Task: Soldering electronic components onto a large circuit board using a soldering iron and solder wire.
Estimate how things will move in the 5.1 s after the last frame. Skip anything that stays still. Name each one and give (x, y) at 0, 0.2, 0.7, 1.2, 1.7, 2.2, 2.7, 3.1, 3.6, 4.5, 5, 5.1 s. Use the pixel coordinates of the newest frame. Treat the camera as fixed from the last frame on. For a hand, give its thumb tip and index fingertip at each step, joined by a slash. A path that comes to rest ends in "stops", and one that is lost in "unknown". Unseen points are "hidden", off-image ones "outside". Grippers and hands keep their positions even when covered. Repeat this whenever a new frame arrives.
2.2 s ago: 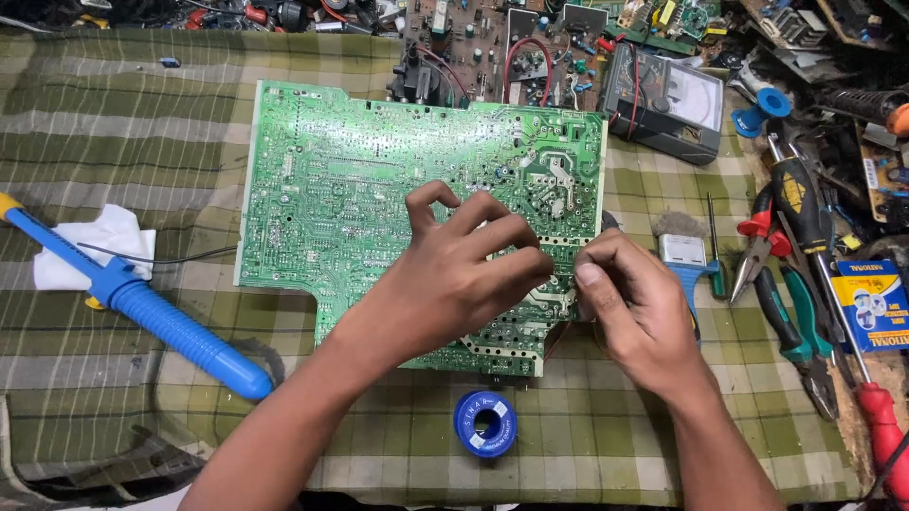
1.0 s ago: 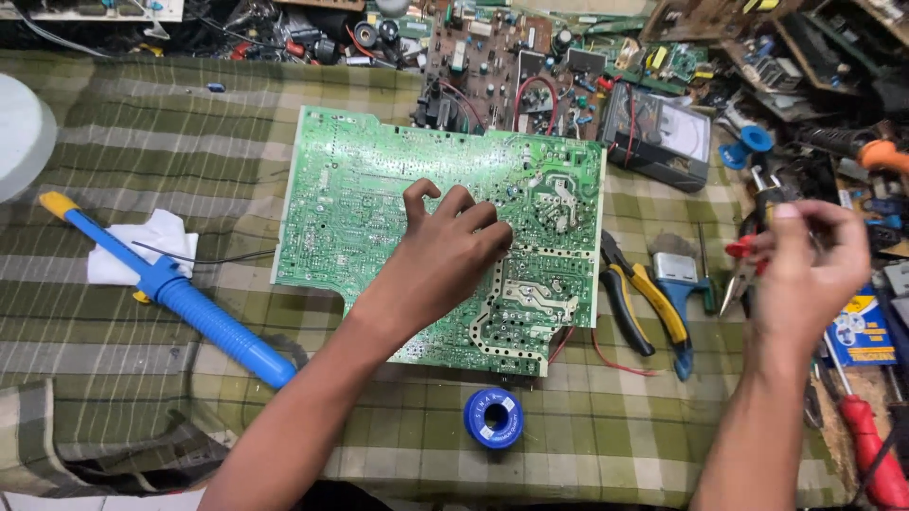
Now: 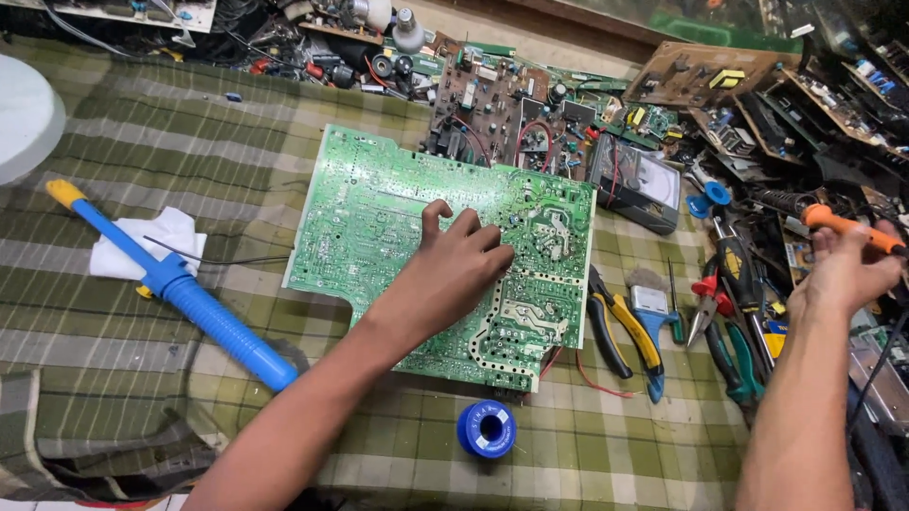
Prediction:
orange-handled soldering iron: (818, 216) (818, 214) (868, 234) (633, 355) (585, 365) (585, 363) (583, 362) (582, 362) (582, 361) (585, 365) (595, 366) (608, 369)
left hand: (473, 272)/(488, 274) (472, 272)/(488, 274) (465, 268)/(490, 270) (486, 269)/(494, 270) (477, 268)/(500, 259) (481, 268)/(499, 261) (480, 267)/(498, 263) (484, 270)/(498, 262) (492, 270)/(502, 267) (500, 269)/(490, 268) (490, 266)/(489, 262) (477, 253)/(489, 256)
right hand: (856, 229)/(880, 227) (856, 225)/(872, 222) (883, 247)/(867, 235) (660, 402)/(678, 400) (619, 405)/(635, 415) (621, 405)/(638, 415) (621, 405)/(637, 410) (619, 404)/(637, 411) (619, 405)/(635, 412) (622, 412)/(640, 416) (631, 420)/(644, 421) (631, 438)/(648, 435)

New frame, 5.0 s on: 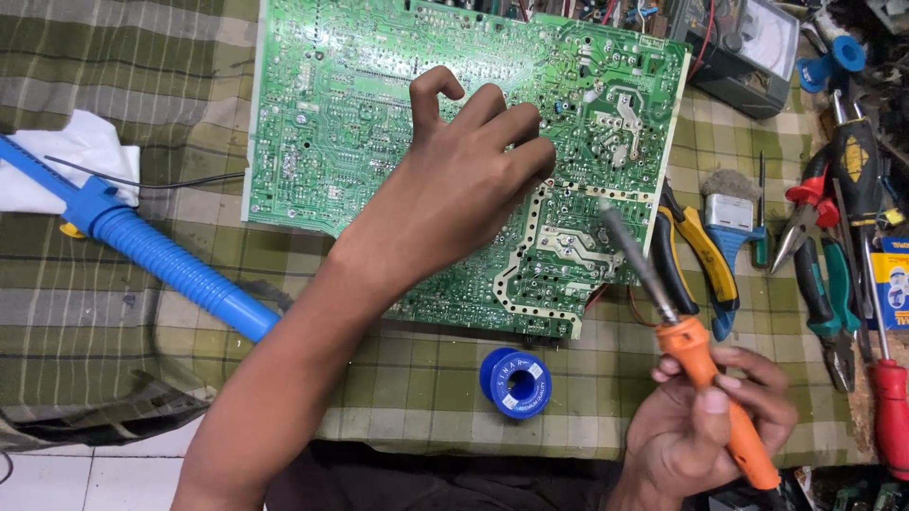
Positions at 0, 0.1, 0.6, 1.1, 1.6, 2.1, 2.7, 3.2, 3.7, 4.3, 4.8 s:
orange-handled soldering iron: (685, 338) (700, 336) (598, 369) (734, 346) (774, 260) (776, 250) (769, 251) (707, 345) (688, 344) (680, 341) (679, 342)
blue spool of solder wire: (516, 382) (516, 382) (516, 383) (621, 358) (632, 291) (632, 276) (616, 313) (578, 200) (567, 195) stops
left hand: (529, 181)/(527, 176) (509, 162)/(529, 169) (532, 165)/(542, 155) (578, 306)/(583, 299) (619, 378)/(620, 355) (632, 352)/(632, 341) (620, 364)/(607, 361) (582, 228)/(577, 240) (572, 220)/(567, 229) (565, 225)/(562, 236) (565, 221)/(559, 238)
right hand: (714, 391)/(731, 391) (708, 411)/(730, 403) (500, 425)/(529, 415) (651, 409)/(655, 404) (675, 339)/(689, 318) (701, 312)/(710, 299) (695, 311)/(699, 295) (726, 393)/(726, 389) (714, 390)/(717, 385) (707, 386)/(710, 381) (706, 386)/(710, 386)

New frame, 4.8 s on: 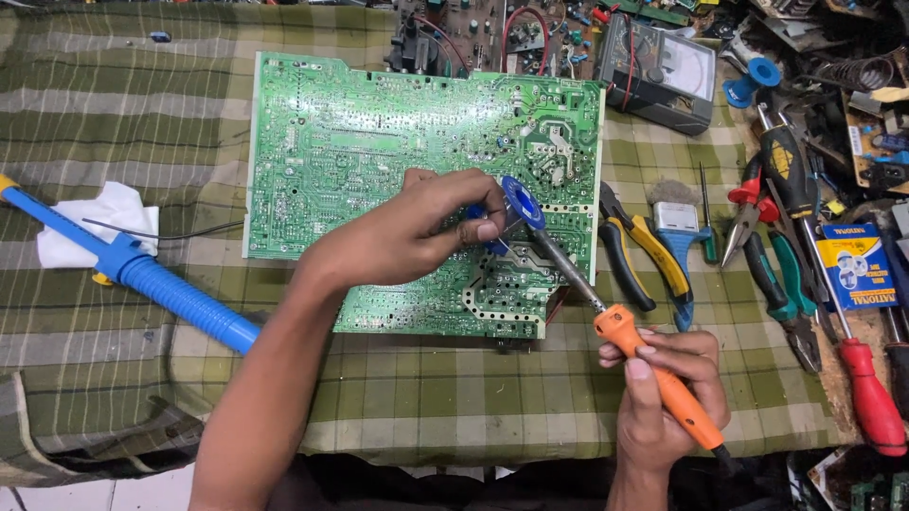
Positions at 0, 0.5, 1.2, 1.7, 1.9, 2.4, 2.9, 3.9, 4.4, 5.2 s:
orange-handled soldering iron: (615, 324) (618, 325) (647, 317) (809, 346) (782, 337) (804, 363) (642, 332) (618, 321) stops
blue spool of solder wire: (508, 214) (509, 217) (573, 361) (738, 333) (717, 329) (719, 337) stops
left hand: (493, 227)/(491, 241) (493, 235)/(493, 245) (548, 368)/(546, 377) (485, 200)/(495, 200) (476, 200)/(497, 206) (496, 206)/(523, 184) (447, 191)/(528, 172) (432, 193)/(514, 167) (435, 192)/(512, 164) (436, 196)/(502, 187)
right hand: (640, 359)/(646, 359) (644, 360)/(648, 360) (590, 386)/(596, 368) (742, 357)/(751, 344) (727, 349)/(735, 334) (762, 399)/(762, 376) (655, 363)/(674, 370) (635, 350)/(656, 352) stops

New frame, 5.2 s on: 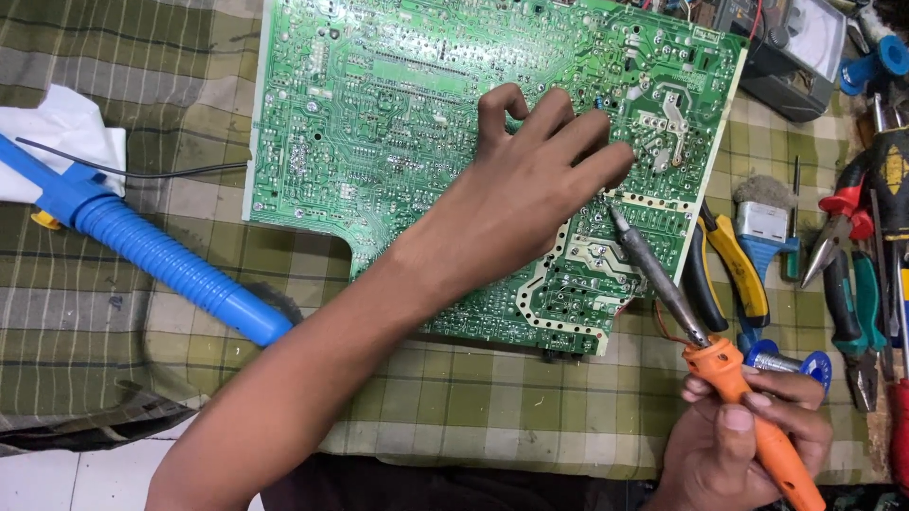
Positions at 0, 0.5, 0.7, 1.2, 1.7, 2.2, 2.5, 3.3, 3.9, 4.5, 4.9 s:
left hand: (512, 169)/(611, 173) (522, 176)/(600, 184) (520, 179)/(602, 186) (526, 177)/(598, 190) (519, 175)/(598, 190) (519, 178)/(601, 187) (517, 176)/(597, 186) (519, 177)/(598, 188) (517, 177)/(597, 190) (520, 179)/(598, 190) (537, 179)/(599, 192)

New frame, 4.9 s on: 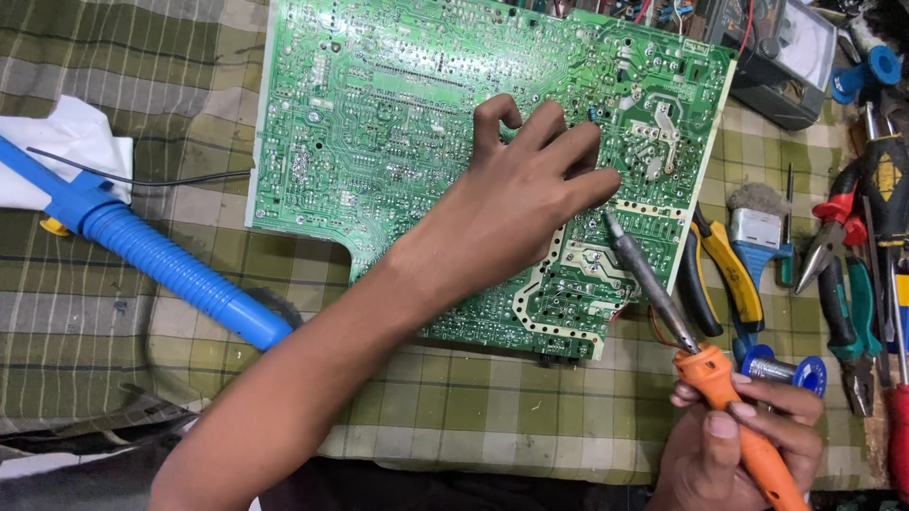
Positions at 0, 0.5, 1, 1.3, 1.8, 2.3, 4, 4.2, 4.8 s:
orange-handled soldering iron: (703, 366) (707, 366) (713, 369) (738, 377) (765, 388) (771, 388) (708, 370) stops
left hand: (534, 187)/(595, 199) (532, 186)/(598, 196) (534, 194)/(596, 197) (531, 194)/(595, 199) (514, 186)/(608, 179) (592, 188)/(616, 174) (539, 172)/(618, 161) (534, 170)/(613, 166) (535, 166)/(621, 161)
right hand: (725, 416)/(743, 416) (725, 417)/(746, 416) (735, 419)/(753, 421) (758, 427)/(776, 429) (796, 444)/(803, 444) (805, 444)/(809, 439) (732, 412)/(749, 401) (736, 411)/(757, 407) unknown

